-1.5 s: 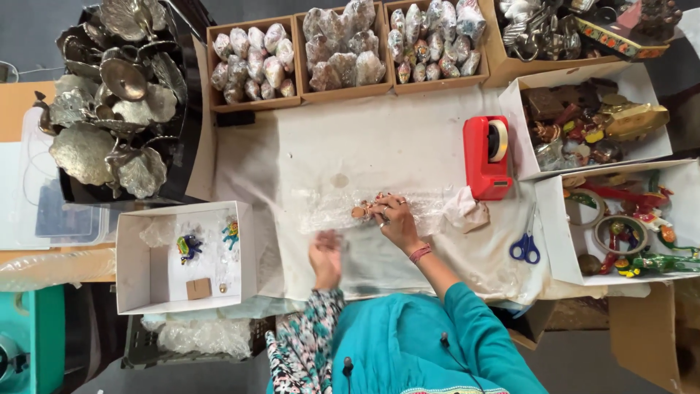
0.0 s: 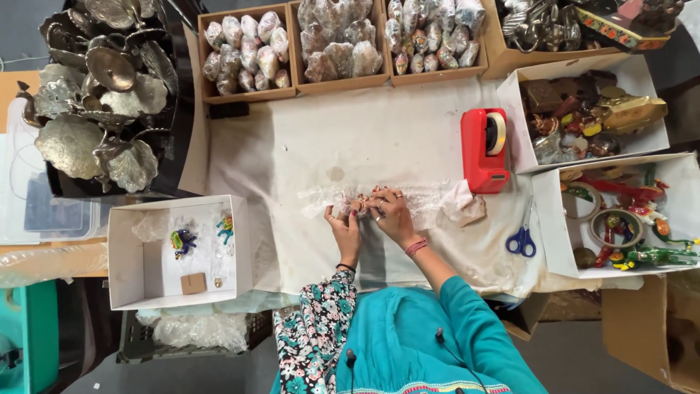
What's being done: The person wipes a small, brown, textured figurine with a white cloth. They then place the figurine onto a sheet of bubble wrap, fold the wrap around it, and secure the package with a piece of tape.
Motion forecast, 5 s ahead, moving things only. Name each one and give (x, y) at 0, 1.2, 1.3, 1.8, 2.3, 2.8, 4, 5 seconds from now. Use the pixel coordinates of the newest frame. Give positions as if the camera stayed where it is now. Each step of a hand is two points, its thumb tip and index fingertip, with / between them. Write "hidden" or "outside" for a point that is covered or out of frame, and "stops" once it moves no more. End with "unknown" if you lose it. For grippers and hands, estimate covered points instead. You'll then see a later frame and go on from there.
clear bubble wrap sheet: (372, 205) (393, 202) (394, 201) (390, 200) (389, 200) (386, 199) stops
left hand: (353, 211)/(333, 202) (365, 212)/(366, 204) (365, 213)/(364, 205) (377, 220)/(373, 201) (375, 223)/(372, 202) (362, 219)/(351, 200) (357, 214)/(348, 202) (366, 216)/(354, 210)
right hand: (371, 207)/(368, 202) (372, 210)/(369, 202) (373, 209)/(371, 201) (381, 208)/(377, 187) (383, 214)/(378, 203) (380, 210)/(379, 205) (392, 212)/(387, 209) (383, 211)/(392, 204)

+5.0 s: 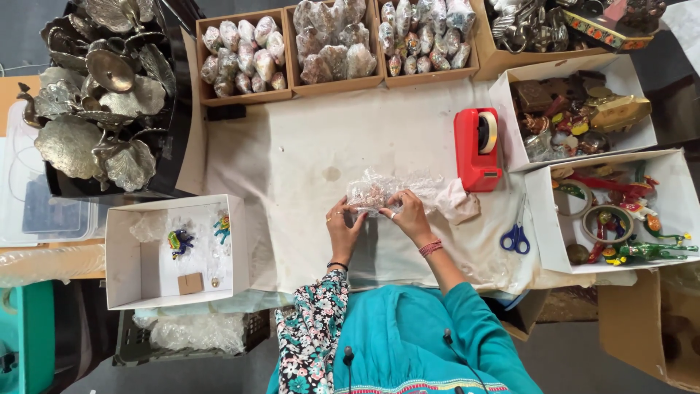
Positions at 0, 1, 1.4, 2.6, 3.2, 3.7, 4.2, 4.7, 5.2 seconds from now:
small brown figurine: (374, 197) (376, 202) (373, 200) (375, 200) (377, 202) (370, 210) (367, 217) stops
clear bubble wrap sheet: (383, 193) (384, 193) (382, 191) (385, 190) (381, 198) (368, 206) (367, 211) (367, 207) (370, 205)
left hand: (364, 215)/(353, 210) (360, 205)/(354, 207) (351, 202)/(342, 198) (363, 205)/(361, 201) (375, 211)/(364, 201) (367, 221)/(365, 212) (367, 223)/(364, 213) (356, 209)/(361, 205) (352, 192)/(357, 191)
right hand: (382, 210)/(390, 203) (387, 206)/(388, 196) (385, 207)/(385, 205) (386, 209)/(374, 196) (388, 210)/(394, 192) (377, 214)/(379, 207) (373, 218)/(374, 212) (375, 219)/(376, 209) (377, 209)/(376, 203)

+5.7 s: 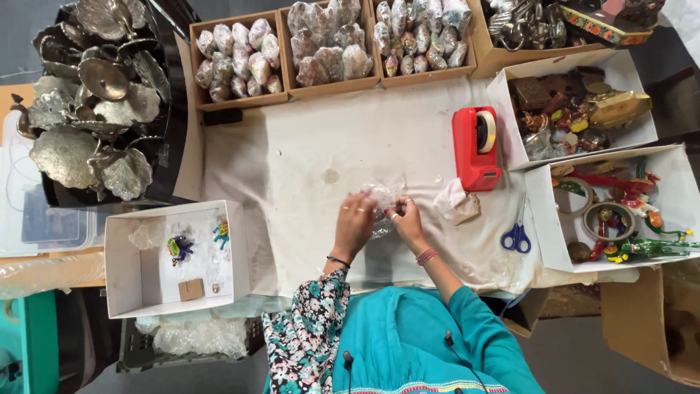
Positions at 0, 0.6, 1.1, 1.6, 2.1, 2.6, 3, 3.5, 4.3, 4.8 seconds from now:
small brown figurine: (373, 216) (371, 214) (367, 215) (366, 210) (370, 215) (367, 210) (381, 219) (377, 217) (363, 190) (359, 191)
clear bubble wrap sheet: (381, 202) (381, 202) (391, 199) (398, 200) (396, 206) (396, 204) (395, 210) (380, 213) (353, 204) (352, 187)
left hand: (372, 210)/(375, 201) (376, 221)/(379, 204) (375, 221)/(379, 207) (373, 217)/(377, 206) (371, 215)/(373, 207) (374, 213)/(377, 199) (381, 234)/(393, 222) (371, 230)/(359, 228) (340, 216)/(324, 204) (341, 209)/(337, 203)
right hand: (387, 209)/(392, 203) (408, 200)/(408, 200) (423, 193)/(426, 193) (435, 195)/(435, 188) (387, 226)/(389, 212) (410, 220)/(406, 218) (397, 217)/(392, 205) (383, 229)/(376, 212) (372, 206)/(369, 194) (371, 166)/(369, 168)

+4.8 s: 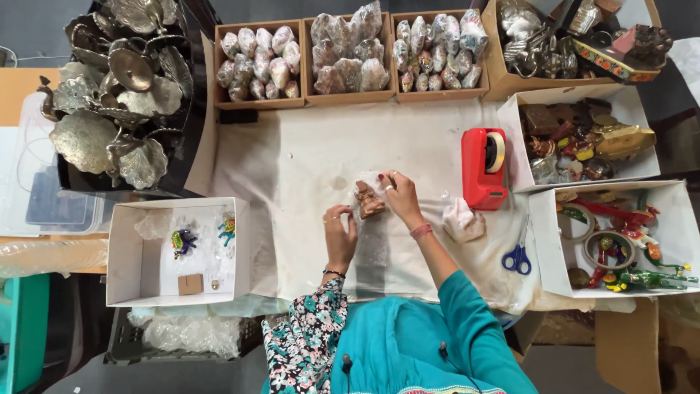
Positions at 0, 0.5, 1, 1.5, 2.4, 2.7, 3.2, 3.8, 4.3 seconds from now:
clear bubble wrap sheet: (362, 195) (363, 194) (362, 185) (363, 189) (368, 189) (368, 181) (368, 181) (368, 180) (363, 173)
left hand: (349, 216)/(347, 209) (328, 197)/(323, 192) (381, 243)/(346, 206) (386, 253)/(354, 220) (376, 230)/(376, 226) (364, 182)/(360, 175) (348, 184)/(345, 175) (367, 203)/(365, 178) (373, 208)/(369, 179)
right hand: (382, 176)/(380, 178) (385, 173)/(400, 154) (373, 211)/(366, 203) (368, 207)/(362, 198) (383, 210)/(368, 208) (375, 199)/(373, 198) (370, 189)/(374, 192) (380, 189)/(388, 180) (367, 158)/(372, 151)

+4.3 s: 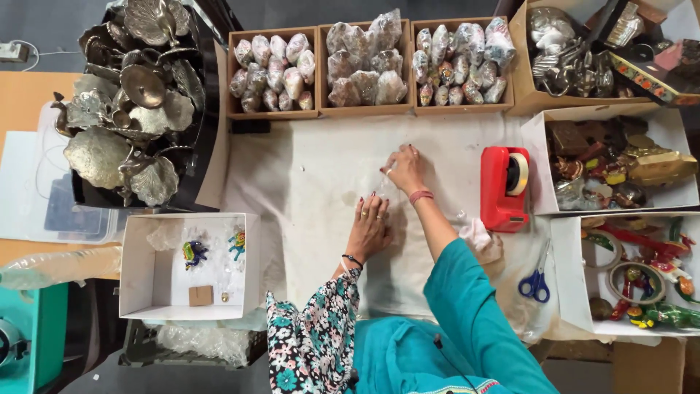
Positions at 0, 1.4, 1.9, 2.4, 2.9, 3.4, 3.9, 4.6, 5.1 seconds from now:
small brown figurine: (377, 217) (376, 217) (374, 220) (372, 218) (376, 218) (379, 217) (380, 241) (380, 250) (377, 253)
clear bubble wrap sheet: (378, 189) (376, 196) (374, 214) (372, 221) (376, 221) (377, 217) (376, 239) (379, 254) (375, 257)
left hand: (388, 227)/(384, 199) (390, 222)/(381, 201) (379, 248)/(377, 231) (382, 239)/(354, 222) (369, 242)/(365, 234) (372, 248)/(365, 237) (368, 256)/(370, 239) (384, 261)/(381, 246) (378, 256)/(376, 245)
right hand: (383, 172)/(389, 165) (385, 170)/(390, 168) (383, 188)/(387, 183) (381, 237)/(377, 227) (388, 247)/(377, 238) (390, 240)/(383, 231) (396, 249)/(392, 240) (397, 254)/(391, 249) (389, 272)/(383, 256)

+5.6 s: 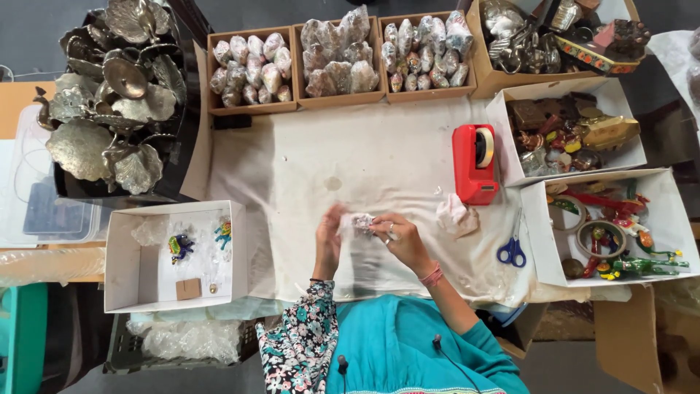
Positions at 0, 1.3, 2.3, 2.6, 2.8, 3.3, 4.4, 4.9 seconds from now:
small brown figurine: (364, 224) (354, 226) (354, 227) (356, 227) (358, 229) (355, 229) (345, 222) (370, 211)
clear bubble wrap sheet: (360, 224) (350, 224) (352, 225) (354, 226) (356, 227) (351, 230) (342, 223) (363, 208)
piece of clear tape: hidden hidden (493, 169) (495, 196) (487, 199) (382, 226) hidden hidden
left hand: (337, 218)/(339, 204) (347, 217)/(352, 217) (343, 217)/(352, 219) (349, 218)/(356, 218) (351, 220)/(357, 217) (361, 228)/(333, 217) (349, 219)/(327, 210) (353, 211)/(360, 204)
right hand: (373, 235)/(370, 227) (371, 228)/(376, 211) (498, 176)/(497, 175) (490, 194)/(491, 192) (480, 197)/(481, 196) (384, 231)/(386, 223) (386, 222)/(398, 201) (378, 226)/(376, 206)

